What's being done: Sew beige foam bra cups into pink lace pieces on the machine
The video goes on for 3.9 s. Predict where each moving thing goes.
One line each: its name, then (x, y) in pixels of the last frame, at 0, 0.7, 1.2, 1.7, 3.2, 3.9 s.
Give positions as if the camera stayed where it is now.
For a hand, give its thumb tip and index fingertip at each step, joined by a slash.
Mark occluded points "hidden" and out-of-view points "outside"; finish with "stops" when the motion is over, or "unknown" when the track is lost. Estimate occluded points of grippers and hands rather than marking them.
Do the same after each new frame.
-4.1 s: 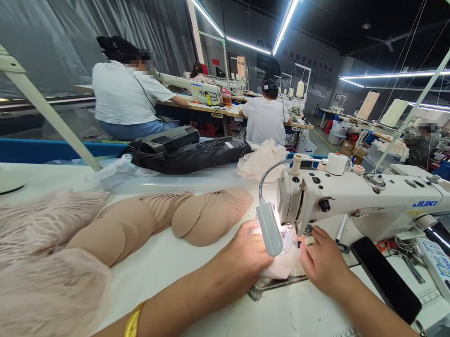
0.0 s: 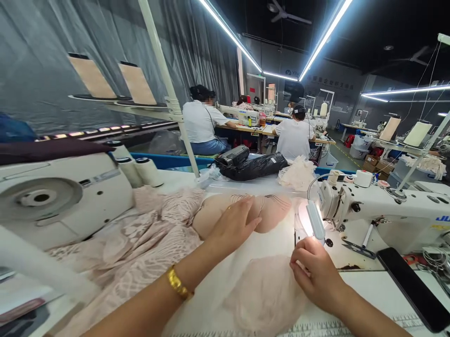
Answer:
pink lace piece: (266, 295) (272, 292) (299, 284) (281, 234) (290, 239) (305, 255)
beige foam bra cup: (247, 210) (254, 205) (273, 308) (282, 250) (300, 252) (302, 258)
left hand: (255, 217)/(257, 203) (249, 207)/(255, 201) (274, 277)/(268, 276) (268, 245)/(269, 248) (305, 255)/(312, 256) (307, 241)/(312, 246)
right hand: (296, 263)/(293, 268) (298, 255)/(296, 255) (298, 252)/(295, 249) (312, 262)/(306, 248) (325, 255)/(317, 263) (327, 254)/(316, 255)

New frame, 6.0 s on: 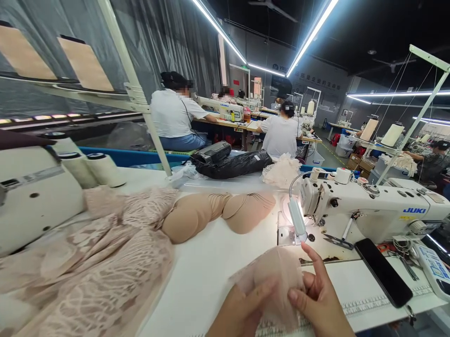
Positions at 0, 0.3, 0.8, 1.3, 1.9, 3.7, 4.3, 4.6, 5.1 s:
pink lace piece: (267, 281) (270, 278) (279, 273) (298, 290) (307, 284) (295, 270) (295, 262) (291, 252) (289, 242)
beige foam bra cup: (278, 286) (284, 281) (290, 278) (290, 270) (299, 266) (292, 254) (292, 248) (291, 247) (290, 252)
left hand: (277, 276)/(285, 260) (278, 255)/(284, 253) (288, 251)/(292, 254) unknown
right hand: (292, 293)/(300, 247) (293, 291)/(303, 249) (295, 290)/(307, 248) (299, 255)/(297, 262) (310, 250)/(304, 255) (314, 250)/(310, 257) (317, 239)/(309, 243) (306, 252)/(300, 244) (313, 242)/(307, 249)

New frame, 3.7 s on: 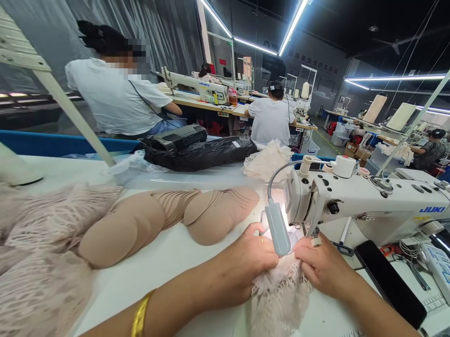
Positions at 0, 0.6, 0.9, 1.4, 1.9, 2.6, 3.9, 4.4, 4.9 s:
pink lace piece: (281, 288) (281, 278) (276, 266) (274, 251) (280, 255) (278, 251) (279, 250) (279, 251) (269, 240)
beige foam bra cup: (278, 267) (278, 260) (276, 259) (275, 264) (273, 271) (274, 260) (276, 260) (278, 261) (276, 251)
left hand: (252, 277)/(269, 280) (266, 266)/(280, 267) (259, 264)/(275, 265) outside/(275, 274) unknown
right hand: (307, 258)/(301, 268) (310, 246)/(301, 252) (295, 265)/(288, 256) (305, 249)/(297, 257) (308, 269)/(309, 277) (296, 257)/(291, 256) (307, 244)/(300, 245) (306, 245)/(299, 246) (299, 271)/(291, 280)

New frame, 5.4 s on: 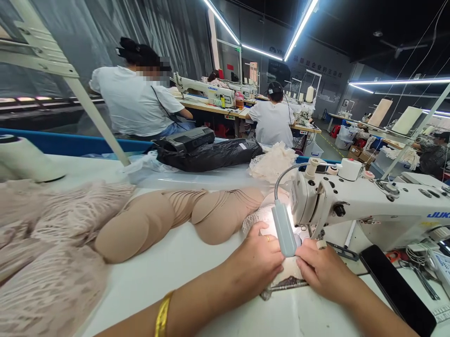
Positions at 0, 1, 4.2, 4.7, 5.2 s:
beige foam bra cup: (281, 248) (278, 237) hidden hidden hidden
black thread snips: (345, 252) (345, 252) (337, 257) (248, 320) (329, 283)
left hand: (278, 261)/(280, 266) (252, 236)/(250, 245) unknown
right hand: (303, 260)/(296, 266) (302, 255)/(295, 259) (336, 257)/(332, 254) (265, 299)/(263, 317) (329, 278)/(325, 275)

